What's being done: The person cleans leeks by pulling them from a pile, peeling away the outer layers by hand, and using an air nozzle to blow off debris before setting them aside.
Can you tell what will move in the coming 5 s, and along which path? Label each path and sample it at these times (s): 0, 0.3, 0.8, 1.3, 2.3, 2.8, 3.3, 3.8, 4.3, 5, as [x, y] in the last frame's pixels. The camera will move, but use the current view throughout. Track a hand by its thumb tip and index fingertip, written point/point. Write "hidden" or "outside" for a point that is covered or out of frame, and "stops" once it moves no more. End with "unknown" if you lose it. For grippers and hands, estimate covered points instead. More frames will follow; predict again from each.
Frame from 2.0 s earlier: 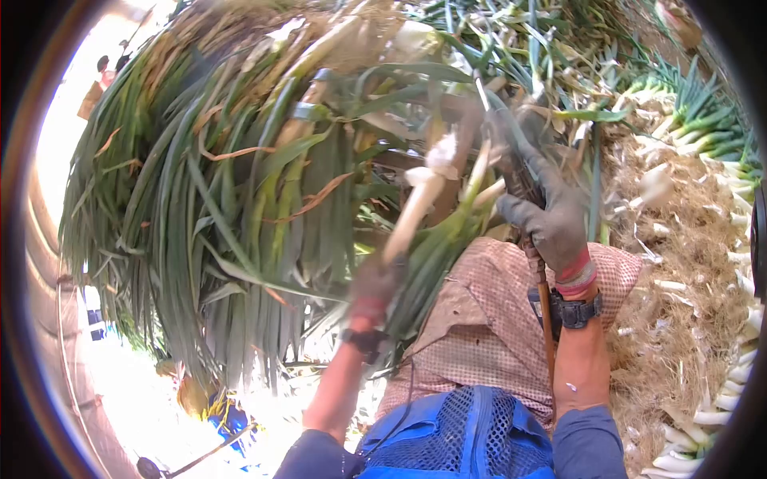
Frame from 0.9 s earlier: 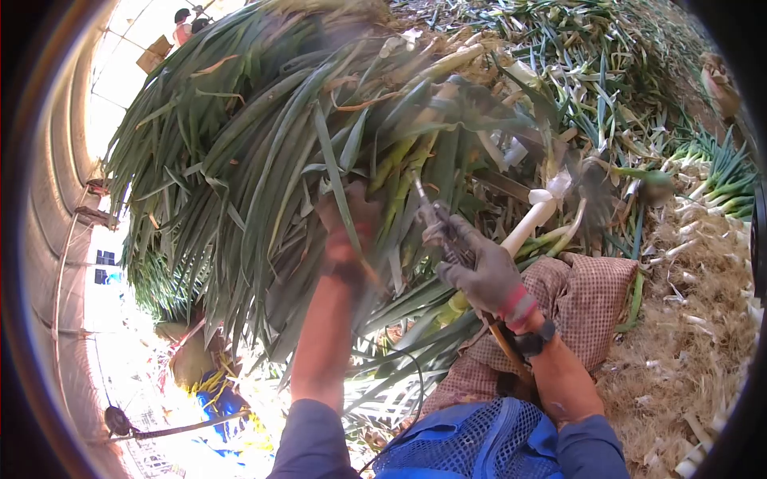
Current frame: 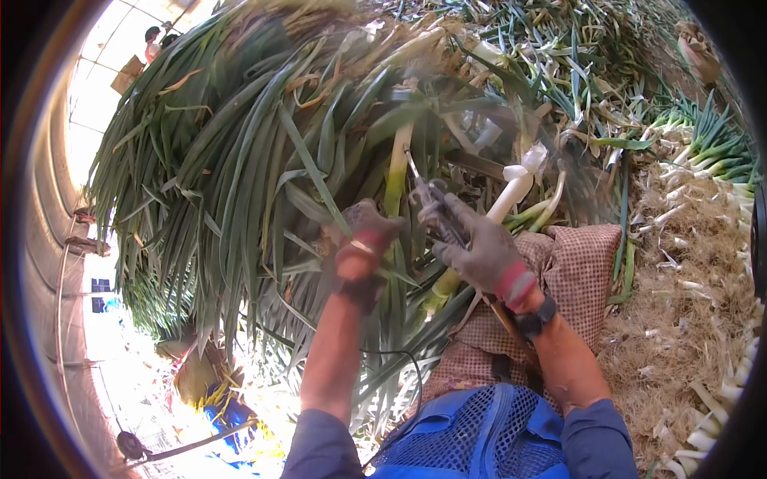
metal air nozzle gun with hose: [439, 216] [439, 153] [445, 147] [461, 270] [456, 132] [557, 81] [462, 219] [450, 237] [448, 160] [463, 187]
slender leek with roots: [393, 194] [395, 199] [398, 204] [395, 200] [432, 246] [487, 195] [471, 181] stops
left hand: [404, 223]/[375, 221] [405, 229]/[380, 225] [406, 238]/[390, 235] [408, 226]/[393, 222] [441, 275]/[418, 271] [482, 224]/[461, 216] [390, 218]/[384, 214] [410, 218]/[399, 207] [417, 197]/[392, 184] [420, 206]/[406, 189]
right hand: [439, 248]/[448, 195] [439, 180]/[448, 141] [445, 178]/[453, 137] [480, 313]/[473, 254] [460, 149]/[458, 124] [553, 88]/[555, 79] [471, 256]/[471, 207] [457, 265]/[454, 215] [453, 186]/[455, 147] [474, 223]/[473, 175]

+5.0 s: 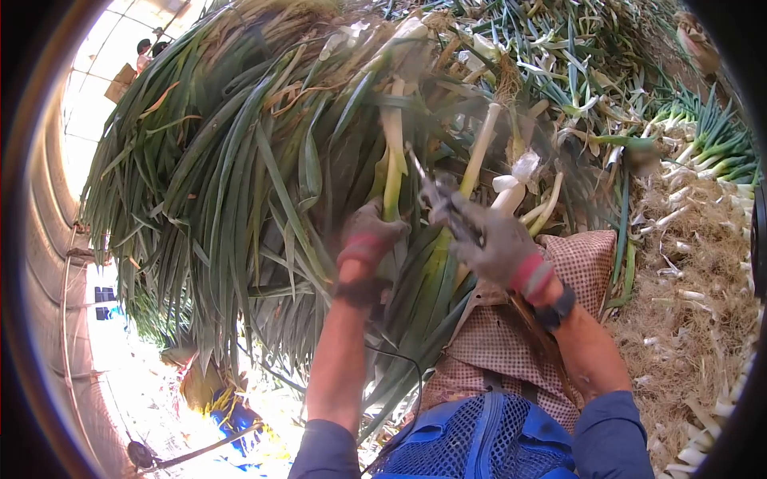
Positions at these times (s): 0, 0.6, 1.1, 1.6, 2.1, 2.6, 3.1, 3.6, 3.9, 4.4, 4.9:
metal air nozzle gun with hose: [446, 208] [456, 191] [591, 64] [466, 246] [461, 262] [476, 259] [494, 255] [491, 252] [476, 249] [419, 287] [390, 156]
leek with curved white stalk: [392, 198] [437, 233] [453, 218] [469, 214] stops
short brownish leek stalk: hidden hidden hidden [309, 244] [324, 257] [316, 323] hidden hidden hidden hidden hidden
leek with yellowish outer leaf: hidden hidden hidden hidden hidden hidden hidden [299, 149] [354, 203] [368, 214] [369, 204]
left hand: [404, 224]/[391, 206] [429, 273]/[417, 244] [454, 257]/[435, 227] [319, 270]/[306, 264] [331, 254]/[318, 254] [299, 370]/[297, 351] [182, 331]/[178, 296] [298, 209]/[296, 198] [379, 329]/[370, 314] [382, 254]/[365, 243] [384, 251]/[363, 232]
right hand: [458, 246]/[458, 194] [460, 212]/[449, 189] [580, 71]/[574, 65] [482, 272]/[472, 227] [475, 299]/[465, 244] [489, 296]/[479, 244] [510, 297]/[500, 242] [503, 297]/[495, 243] [490, 292]/[481, 241] [440, 317]/[429, 260] [402, 195]/[396, 142]

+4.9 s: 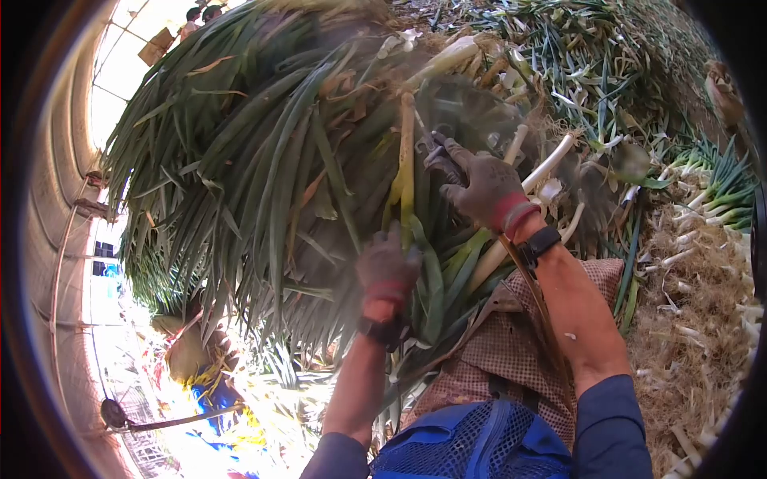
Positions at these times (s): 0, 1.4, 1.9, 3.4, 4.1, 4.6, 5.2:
metal air nozzle gun with hose: [441, 158] [465, 162] [545, 172] [542, 215] [505, 202] [509, 222] [535, 156]
leek with yellowish outer leaf: [406, 201] [431, 201] [517, 188] [536, 161] [544, 166] stops
thick leek with yellow-green neck: hidden [393, 102] [393, 102] [393, 102] [448, 141] [464, 177] [469, 176]
left hand: [414, 248]/[395, 227] [433, 229]/[412, 216] [489, 220]/[480, 209] [498, 200]/[488, 182] [429, 191]/[419, 185] [449, 195]/[438, 175] [466, 199]/[461, 175]
right hand: [447, 196]/[448, 147] [469, 194]/[472, 146] [553, 192]/[545, 176] [549, 250]/[549, 202] [518, 244]/[517, 191] [514, 248]/[514, 207] [529, 172]/[532, 153]

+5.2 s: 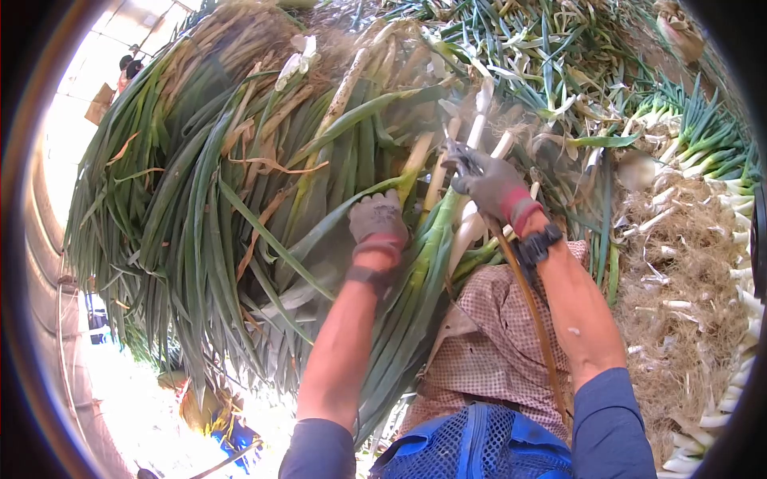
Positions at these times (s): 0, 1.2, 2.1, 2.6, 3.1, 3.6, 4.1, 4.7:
metal air nozzle gun with hose: [463, 160] [449, 192] [442, 223] [562, 70] [430, 237] [425, 252] [428, 203] [425, 158]
thick leek with yellow-green neck: [401, 189] [379, 245] [371, 254] [352, 194] [409, 216] stops
long leek with mottled skin: [314, 156] [314, 156] [314, 156] [314, 156] [322, 161] [387, 177] [389, 176] [396, 162]
left hand: [398, 221]/[388, 195] [392, 263]/[383, 244] [372, 279]/[374, 249] [372, 212]/[372, 194] [332, 186]/[308, 176] [369, 207]/[347, 192] [387, 211]/[373, 198] [391, 190]/[385, 188]
right hand: [456, 183]/[460, 155] [446, 214]/[448, 178] [462, 259]/[442, 204] [564, 82]/[551, 63] [439, 276]/[432, 218] [432, 281]/[428, 227] [433, 238]/[434, 193] [425, 181]/[432, 150]

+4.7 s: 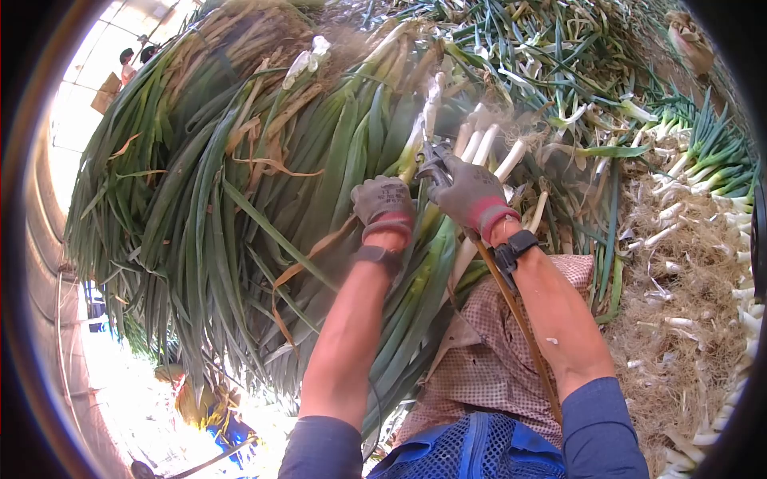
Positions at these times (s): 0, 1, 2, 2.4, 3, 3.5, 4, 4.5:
metal air nozzle gun with hose: [436, 165] [452, 160] [453, 248] [549, 47] [512, 206] [452, 252] [436, 281] [434, 290]
long leek with mottled skin: [405, 168] [414, 192] [364, 218] [328, 262] [395, 233] stops
bunch of unpeeled leeks: hidden hidden hidden hidden [221, 175] [221, 175] [213, 181] [270, 222]
left hand: [399, 196]/[394, 193] [404, 212]/[399, 212] [362, 245]/[346, 230] [345, 290]/[336, 264] [360, 219]/[336, 204] [335, 346]/[325, 345] [223, 232]/[192, 211] [325, 323]/[302, 301]
right hand: [435, 189]/[443, 157] [453, 175]/[461, 151] [468, 276]/[449, 225] [535, 55]/[534, 47] [521, 251]/[514, 199] [456, 293]/[448, 236] [449, 323]/[437, 264] [446, 339]/[436, 275]

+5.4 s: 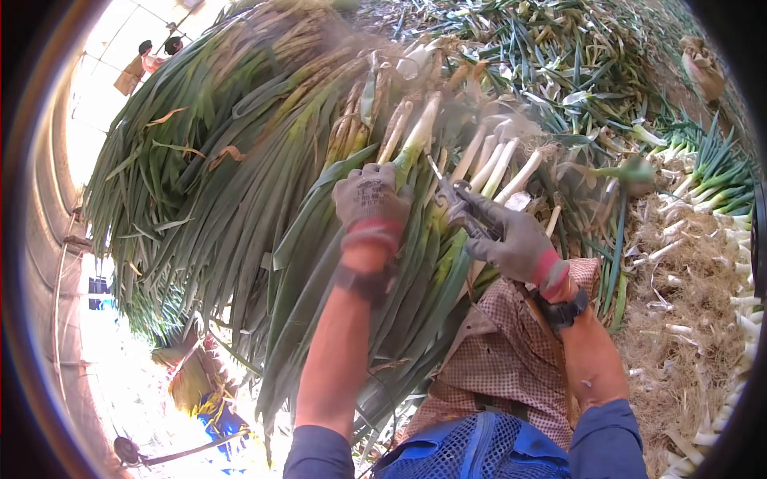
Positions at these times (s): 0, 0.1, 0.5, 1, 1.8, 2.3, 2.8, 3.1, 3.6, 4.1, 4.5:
metal air nozzle gun with hose: [465, 213] [456, 227] [459, 149] [463, 149] [473, 280] [482, 263] [489, 260] [479, 279] [484, 268] [498, 259] [515, 270]
leek with pale green neck: [405, 160] [402, 161] [406, 163] [414, 171] [414, 214] [416, 200] stops
leek with tan stalk: hidden hidden hidden hidden hidden [411, 213] [408, 208] [396, 242] [163, 324] hidden hidden
left hand: [403, 189]/[389, 171] [399, 189]/[385, 172] [399, 193]/[383, 175] [403, 202]/[389, 185] [389, 226]/[389, 230] [384, 201]/[369, 191] [420, 240]/[397, 231] [398, 272]/[401, 259] [182, 363]/[175, 334] [344, 269]/[320, 242] [411, 224]/[403, 222]
right hand: [471, 247]/[464, 196] [469, 261]/[459, 208] [457, 171]/[458, 140] [453, 167]/[461, 138] [488, 321]/[479, 265] [484, 296]/[485, 243] [493, 300]/[495, 244] [486, 317]/[482, 260] [492, 302]/[492, 251] [502, 300]/[503, 248] [526, 313]/[522, 255]

